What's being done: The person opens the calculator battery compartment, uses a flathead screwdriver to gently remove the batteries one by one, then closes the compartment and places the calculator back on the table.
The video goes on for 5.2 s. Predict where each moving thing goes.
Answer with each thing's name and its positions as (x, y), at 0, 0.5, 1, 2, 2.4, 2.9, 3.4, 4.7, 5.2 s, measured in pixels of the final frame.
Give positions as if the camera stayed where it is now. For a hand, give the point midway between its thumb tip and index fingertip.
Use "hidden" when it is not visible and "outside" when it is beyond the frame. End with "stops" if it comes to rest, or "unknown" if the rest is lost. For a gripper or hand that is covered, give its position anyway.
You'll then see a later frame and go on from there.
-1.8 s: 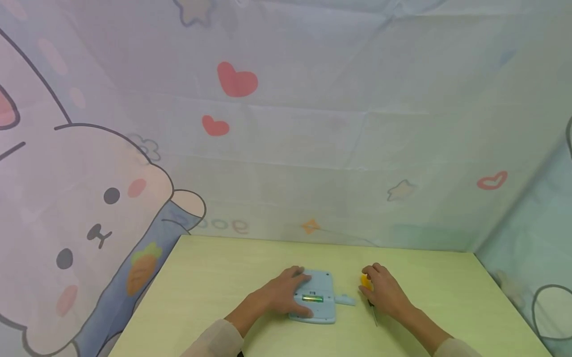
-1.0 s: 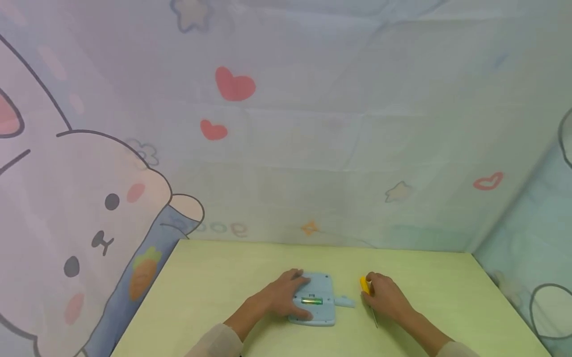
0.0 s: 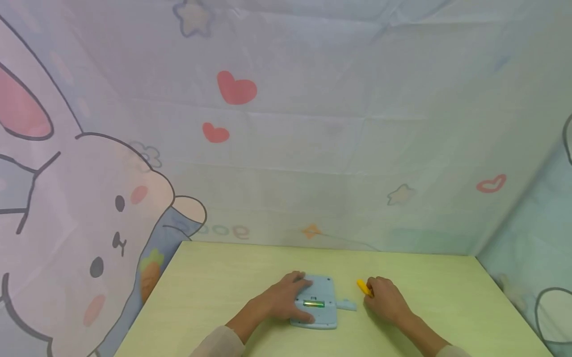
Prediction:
yellow-handled screwdriver: (367, 293) (371, 285) (368, 280) (358, 277) (356, 276) (354, 277) (350, 278) (335, 276) (325, 279)
right hand: (361, 287) (364, 279) (360, 270) (350, 269) (347, 268) (345, 270) (341, 271) (327, 269) (318, 275)

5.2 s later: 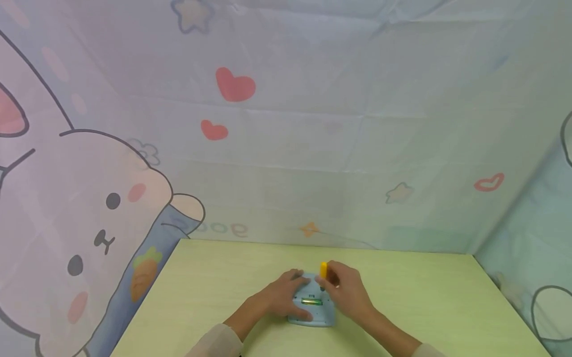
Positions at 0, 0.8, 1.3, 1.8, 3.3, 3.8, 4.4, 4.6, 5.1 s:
yellow-handled screwdriver: (324, 277) (328, 280) (331, 280) (337, 279) (339, 279) (344, 278) (336, 280) stops
right hand: (316, 273) (319, 278) (321, 277) (325, 277) (327, 276) (331, 275) (324, 277) stops

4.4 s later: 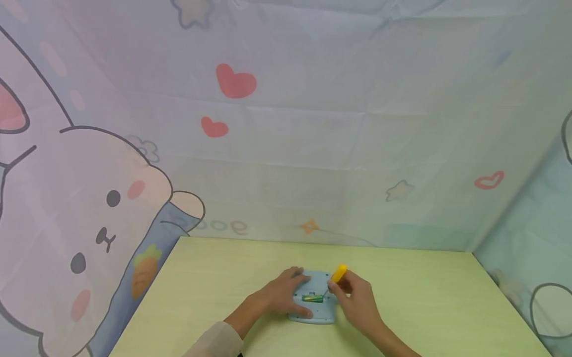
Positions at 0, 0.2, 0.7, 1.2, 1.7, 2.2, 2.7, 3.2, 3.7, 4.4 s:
yellow-handled screwdriver: (336, 278) (336, 277) (337, 276) (349, 272) (362, 268) (370, 262) (373, 259) (377, 257) (376, 258) (376, 264)
right hand: (324, 274) (324, 274) (326, 272) (336, 266) (351, 263) (359, 257) (365, 255) (368, 255) (369, 255) (368, 262)

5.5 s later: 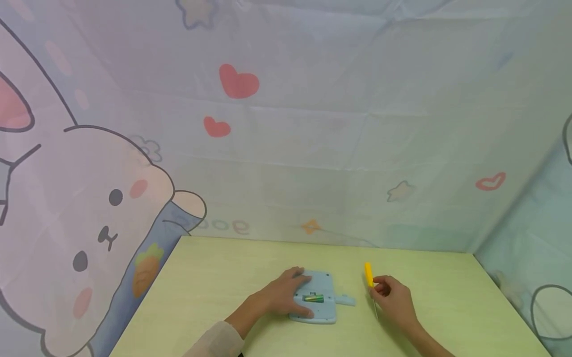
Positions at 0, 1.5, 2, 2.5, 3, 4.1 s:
right hand: (364, 279) (360, 285) (360, 285) (360, 284) (360, 284) (347, 279)

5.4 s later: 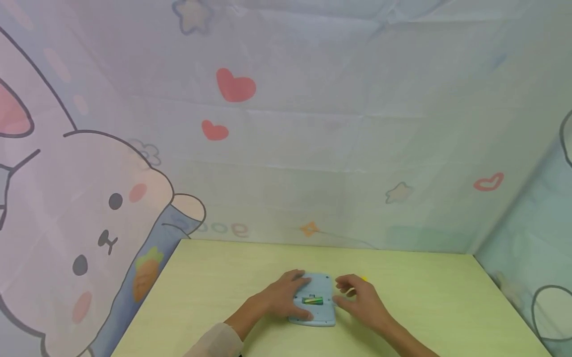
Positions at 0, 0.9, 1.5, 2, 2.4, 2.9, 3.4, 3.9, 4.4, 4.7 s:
green battery: (313, 300) (313, 300) (313, 299) (313, 300) (313, 299) (313, 300) (314, 299) (319, 296) (328, 288) (332, 284)
right hand: (329, 282) (315, 289) (311, 291) (311, 293) (312, 293) (312, 293) (313, 293) (318, 288) (326, 282) (330, 277)

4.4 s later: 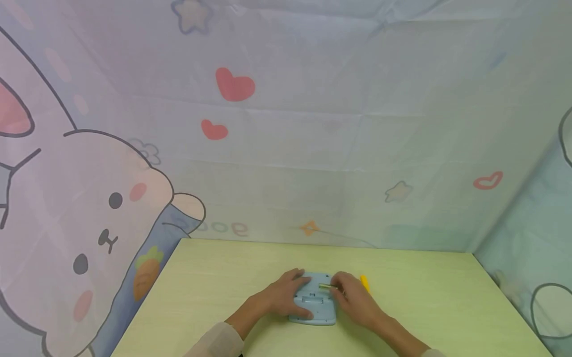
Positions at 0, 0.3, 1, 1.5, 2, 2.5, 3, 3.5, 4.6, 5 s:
green battery: (328, 287) (332, 283) (345, 278) (348, 280) (349, 283) (348, 284) (347, 283) (346, 284) stops
right hand: (326, 280) (330, 276) (341, 268) (344, 269) (343, 272) (343, 272) (342, 271) (340, 272) stops

